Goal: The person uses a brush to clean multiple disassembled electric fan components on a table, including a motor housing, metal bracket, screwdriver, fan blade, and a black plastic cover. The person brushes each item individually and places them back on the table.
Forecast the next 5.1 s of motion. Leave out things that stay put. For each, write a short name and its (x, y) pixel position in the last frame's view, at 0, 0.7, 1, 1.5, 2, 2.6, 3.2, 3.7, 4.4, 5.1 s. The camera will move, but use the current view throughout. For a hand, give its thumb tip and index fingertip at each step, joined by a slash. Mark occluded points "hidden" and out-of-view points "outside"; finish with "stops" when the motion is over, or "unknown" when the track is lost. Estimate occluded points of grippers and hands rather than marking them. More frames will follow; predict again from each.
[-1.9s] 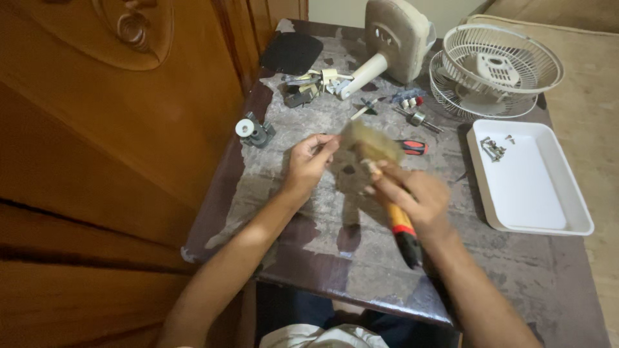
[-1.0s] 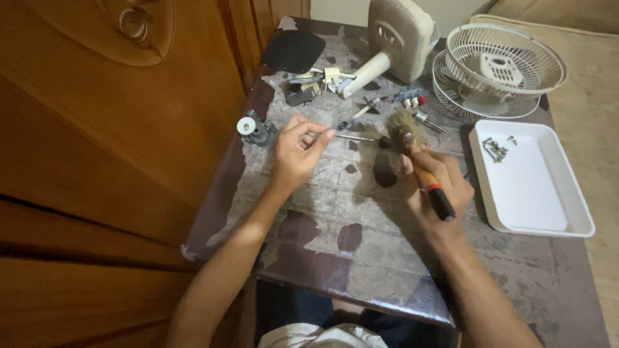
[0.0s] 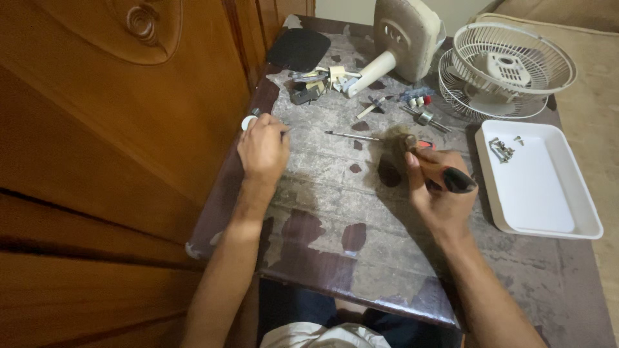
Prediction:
paintbrush with orange and black handle: (427, 162) (426, 161) (425, 161) (433, 149) (469, 145) (453, 139) (450, 137) (456, 146) (431, 149) (434, 158)
black plastic cover with white shaft: (375, 104) (375, 104) (375, 104) (375, 104) (375, 104) (382, 106) (380, 107) (382, 131) (375, 151) (368, 151)
left hand: (286, 136)/(287, 130) (276, 135)/(284, 120) (275, 128)/(281, 107) (337, 155)/(341, 144) (355, 154)/(353, 140) (384, 113)/(375, 91) (389, 118)/(384, 96) (378, 148)/(375, 122) (369, 167)/(367, 141) (365, 167)/(364, 140)
right hand: (409, 159)/(421, 154) (408, 157)/(422, 151) (407, 158)/(420, 152) (413, 155)/(430, 146) (450, 141)/(471, 132) (433, 148)/(448, 133) (430, 147)/(445, 134) (437, 151)/(453, 140) (417, 160)/(430, 143) (416, 172)/(428, 148)

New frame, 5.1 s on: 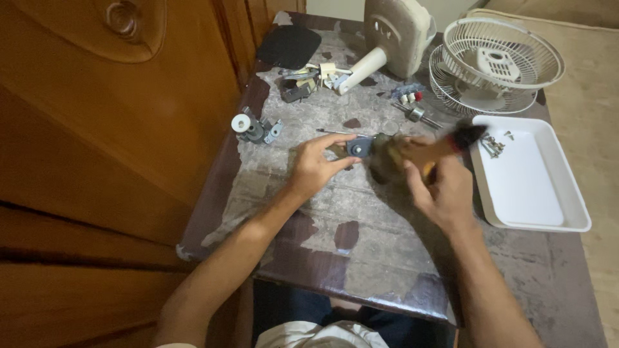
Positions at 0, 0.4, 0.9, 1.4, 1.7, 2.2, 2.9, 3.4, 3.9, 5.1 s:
paintbrush with orange and black handle: (426, 153) (409, 162) (412, 157) (410, 157) (429, 164) (416, 165) (411, 161) (413, 165) (415, 167) (433, 176)
black plastic cover with white shaft: (360, 147) (349, 144) (352, 147) (354, 138) (355, 138) (351, 139) (355, 130) (353, 140) (354, 140) (357, 144)
left hand: (357, 163)/(356, 135) (351, 157)/(351, 136) (354, 159)/(351, 136) (353, 152)/(350, 130) (352, 154)/(353, 122) (350, 155)/(351, 127) (346, 152)/(360, 126) (348, 157)/(356, 130) (349, 155)/(355, 129) (355, 161)/(350, 137)
right hand: (408, 167)/(419, 143) (394, 177)/(400, 154) (394, 173)/(400, 147) (394, 174)/(399, 150) (404, 165)/(418, 142) (393, 172)/(405, 148) (391, 172)/(397, 151) (390, 174)/(400, 152) (394, 174)/(406, 154) (407, 169)/(413, 154)

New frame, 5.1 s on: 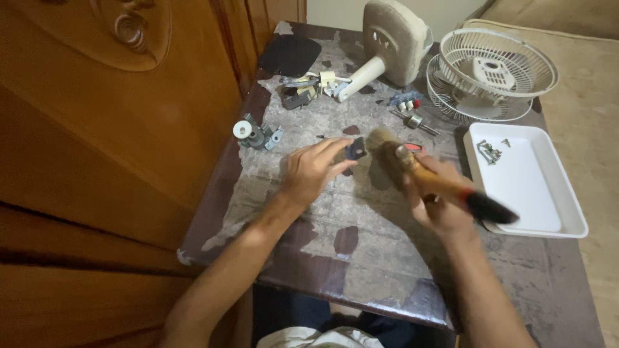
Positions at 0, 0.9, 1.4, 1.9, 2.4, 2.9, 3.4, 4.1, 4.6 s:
paintbrush with orange and black handle: (430, 179) (430, 171) (416, 161) (417, 163) (412, 164) (404, 177) (391, 181) (398, 171) (403, 174)
black plastic cover with white shaft: (356, 149) (352, 145) (356, 145) (354, 145) (336, 140) (344, 143) (344, 151) (343, 141) (347, 141)
left hand: (354, 166)/(349, 142) (353, 163)/(348, 141) (353, 164)/(345, 143) (355, 163)/(343, 143) (329, 134)/(334, 140) (335, 137)/(348, 133) (336, 146)/(349, 140) (333, 139)/(343, 127) (335, 142)/(344, 137)
right hand: (405, 173)/(410, 158) (406, 178)/(415, 150) (403, 179)/(411, 169) (401, 174)/(411, 150) (394, 172)/(404, 152) (388, 175)/(394, 162) (383, 185)/(386, 167) (395, 178)/(398, 157) (389, 176)/(396, 157)

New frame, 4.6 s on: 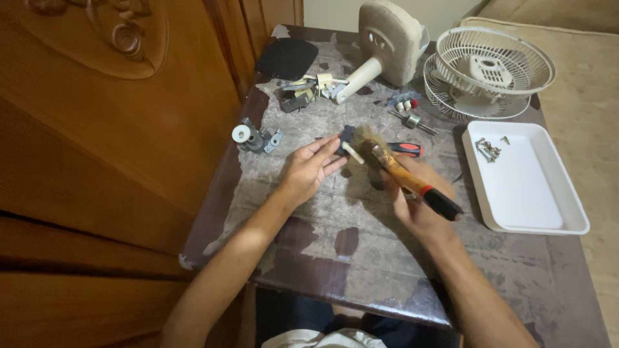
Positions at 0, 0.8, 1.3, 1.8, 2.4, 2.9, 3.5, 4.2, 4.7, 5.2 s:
paintbrush with orange and black handle: (401, 174) (414, 172) (428, 177) (431, 165) (438, 171) (419, 173) (407, 174) (431, 169) (412, 180) (414, 172)
black plastic cover with white shaft: (345, 142) (350, 142) (352, 159) (355, 164) (339, 136) (348, 145) (347, 146) (353, 149) stops
left hand: (333, 143)/(343, 138) (337, 147)/(346, 139) (343, 158)/(355, 150) (347, 169)/(360, 150) (337, 146)/(344, 121) (347, 164)/(352, 134) (343, 163)/(351, 134) (348, 160)/(351, 139) stops
right hand: (387, 176)/(393, 157) (391, 176)/(404, 156) (400, 178)/(412, 161) (406, 174)/(412, 158) (408, 180)/(420, 160) (396, 184)/(405, 166) (393, 189)/(393, 173) (409, 172)/(419, 158) (392, 185)/(401, 169) (397, 177)/(404, 162)

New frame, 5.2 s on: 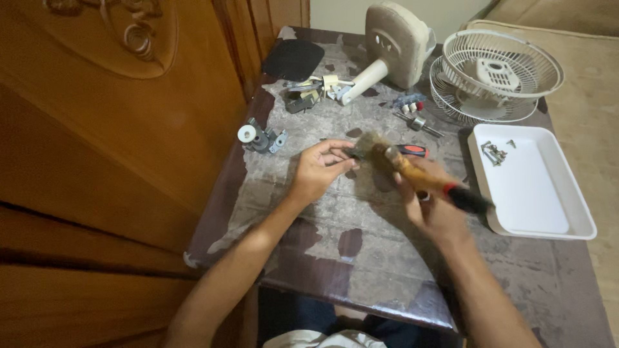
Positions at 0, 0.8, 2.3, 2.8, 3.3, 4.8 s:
paintbrush with orange and black handle: (418, 175) (446, 176) (434, 163) (418, 175) (408, 188) (436, 175)
left hand: (352, 164)/(354, 144) (350, 159)/(353, 142) (347, 168)/(352, 165) (347, 155)/(343, 149) (343, 152)/(337, 150) (347, 161)/(353, 149)
right hand: (401, 180)/(408, 166) (424, 168)/(438, 153) (417, 175)/(430, 158) (400, 170)/(411, 160) (394, 176)/(405, 165) (409, 178)/(416, 169)

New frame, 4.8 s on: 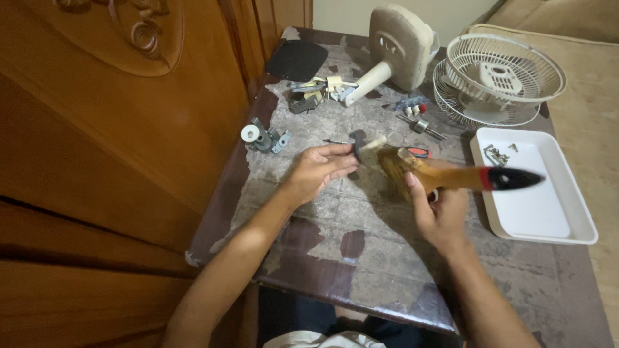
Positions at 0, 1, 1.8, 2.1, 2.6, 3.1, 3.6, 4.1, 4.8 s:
paintbrush with orange and black handle: (437, 176) (442, 172) (416, 180) (444, 160) (463, 153) (454, 152) (449, 154) (445, 151) (500, 143)
black plastic cover with white shaft: (359, 149) (355, 147) (355, 145) (347, 136) (330, 127) (314, 123) (295, 122) (288, 119) (304, 150)
left hand: (349, 162)/(355, 150) (344, 151)/(353, 146) (342, 148)/(351, 145) (333, 139)/(341, 138) (322, 129)/(323, 117) (311, 124)/(308, 116) (293, 114)/(286, 111) (290, 121)/(287, 118) (295, 134)/(297, 125)
right hand: (411, 179)/(418, 170) (416, 176)/(420, 162) (400, 178)/(407, 171) (427, 163)/(439, 153) (444, 154)/(460, 139) (433, 156)/(445, 150) (429, 157)/(443, 151) (426, 158)/(440, 151) (477, 143)/(491, 137)

